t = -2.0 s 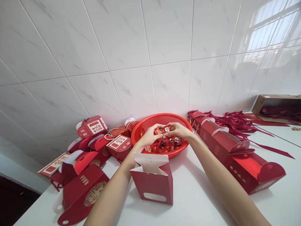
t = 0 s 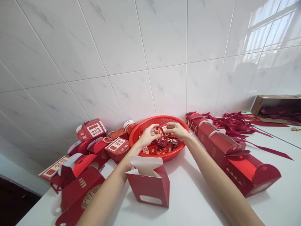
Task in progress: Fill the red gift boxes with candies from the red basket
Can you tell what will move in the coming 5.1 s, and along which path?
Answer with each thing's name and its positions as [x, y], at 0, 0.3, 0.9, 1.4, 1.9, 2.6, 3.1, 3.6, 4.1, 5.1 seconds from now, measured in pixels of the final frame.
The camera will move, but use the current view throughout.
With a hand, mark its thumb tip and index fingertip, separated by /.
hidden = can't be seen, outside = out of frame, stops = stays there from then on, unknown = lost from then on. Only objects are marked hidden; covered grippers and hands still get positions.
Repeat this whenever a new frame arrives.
handful of red wrapped candies: [163, 130] [163, 130] [171, 123] [171, 125] [170, 124] [171, 124] [171, 124] [171, 124] [173, 124] [166, 121]
left hand: [163, 136]/[160, 126] [163, 136]/[160, 125] [157, 135]/[159, 134] [159, 142]/[162, 134] unknown
right hand: [163, 133]/[165, 128] [163, 132]/[163, 131] [169, 122]/[170, 121] [168, 123]/[169, 122] [169, 123]/[169, 123] [169, 123]/[169, 122] [169, 123]/[169, 122] [169, 122]/[169, 122] [170, 121]/[171, 121] [165, 116]/[167, 117]

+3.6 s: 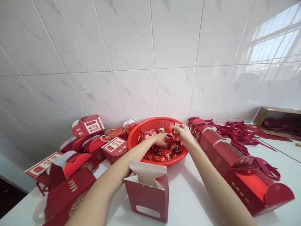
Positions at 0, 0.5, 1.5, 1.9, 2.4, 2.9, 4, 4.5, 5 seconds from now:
red gift box with oval window: [147, 193] [147, 193] [147, 193] [147, 193] [147, 193] [147, 193] [147, 193] [147, 193] [161, 190]
handful of red wrapped candies: [174, 128] [176, 128] [171, 124] [177, 126] [177, 127] [175, 128] [172, 123] [179, 127] [170, 144]
left hand: [166, 148]/[167, 146] [168, 142]/[172, 137] [163, 132]/[164, 130] [170, 157]/[176, 149] [169, 153]/[172, 145] [166, 129]/[168, 125] [163, 125]/[160, 118] [148, 160]/[149, 164] [157, 175]/[164, 165]
right hand: [173, 126]/[173, 126] [174, 125]/[175, 125] [171, 120]/[172, 121] [176, 121]/[178, 123] [176, 123]/[178, 124] [177, 123]/[179, 124] [174, 118]/[174, 119] [179, 122]/[176, 122] [170, 141]/[166, 137]

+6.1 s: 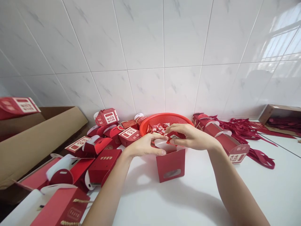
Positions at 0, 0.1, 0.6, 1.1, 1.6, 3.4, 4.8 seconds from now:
red gift box with oval window: [171, 163] [171, 163] [171, 163] [171, 163] [172, 163] hidden [254, 147]
left hand: [166, 154]/[170, 139] [166, 154]/[170, 140] [167, 153]/[171, 143] [165, 156]/[170, 138] [166, 152]/[163, 151] [171, 150]/[171, 145] [138, 139]/[136, 134]
right hand: [170, 141]/[167, 141] [169, 141]/[167, 142] [163, 141]/[164, 143] [173, 137]/[168, 129] [183, 145]/[177, 149] unknown

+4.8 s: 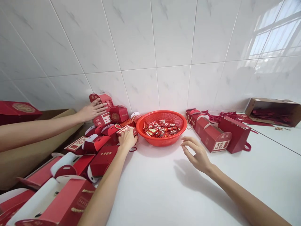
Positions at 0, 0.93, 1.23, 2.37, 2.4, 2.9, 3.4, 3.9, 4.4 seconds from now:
red gift box with white lining and cord handles: [127, 134] [148, 152] [165, 157] [164, 166] [164, 165] [167, 161] stops
left hand: [135, 135]/[133, 131] [149, 137]/[149, 143] [158, 142]/[161, 141] [155, 178]/[157, 161] [156, 176]/[156, 159] [160, 137]/[156, 140] unknown
right hand: [185, 146]/[181, 148] [177, 152]/[171, 143] [166, 153]/[165, 154] [175, 174]/[169, 149] [175, 172]/[169, 147] [171, 129]/[171, 130] [167, 129]/[167, 128] [165, 126]/[165, 123] [171, 127]/[167, 124]

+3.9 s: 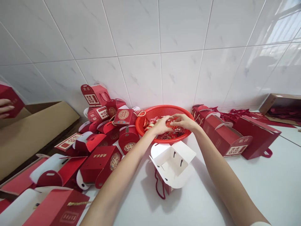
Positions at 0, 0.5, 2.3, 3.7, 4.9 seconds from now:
handful of red wrapped candies: [171, 123] [170, 122] [180, 116] [177, 118] [179, 116]
left hand: [173, 131]/[175, 119] [168, 127]/[172, 116] unknown
right hand: [170, 124]/[169, 121] [176, 126]/[171, 121] [176, 114]/[179, 116] [173, 115]/[175, 113] [177, 111]/[178, 111]

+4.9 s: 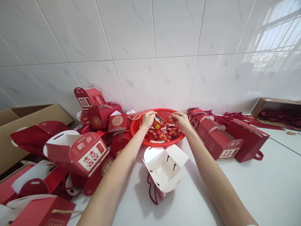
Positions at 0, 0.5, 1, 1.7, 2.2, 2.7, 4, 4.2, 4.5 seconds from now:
handful of red wrapped candies: [174, 119] [177, 116] [177, 117] [178, 114] [176, 114] [175, 115] [170, 120] [176, 115] [178, 116]
left hand: [154, 117]/[157, 116] [168, 120]/[168, 122] [168, 126]/[169, 126] [178, 132]/[176, 130] [162, 132]/[164, 132] [164, 143]/[167, 139] [169, 112]/[170, 115] [170, 117]/[172, 119] [177, 127]/[176, 126]
right hand: [171, 115]/[172, 115] [174, 113]/[176, 113] [176, 114]/[177, 112] [176, 111]/[178, 112] [173, 112]/[175, 113] [173, 113]/[174, 113] [168, 114]/[169, 114] [175, 110]/[176, 111] [177, 109]/[179, 111]

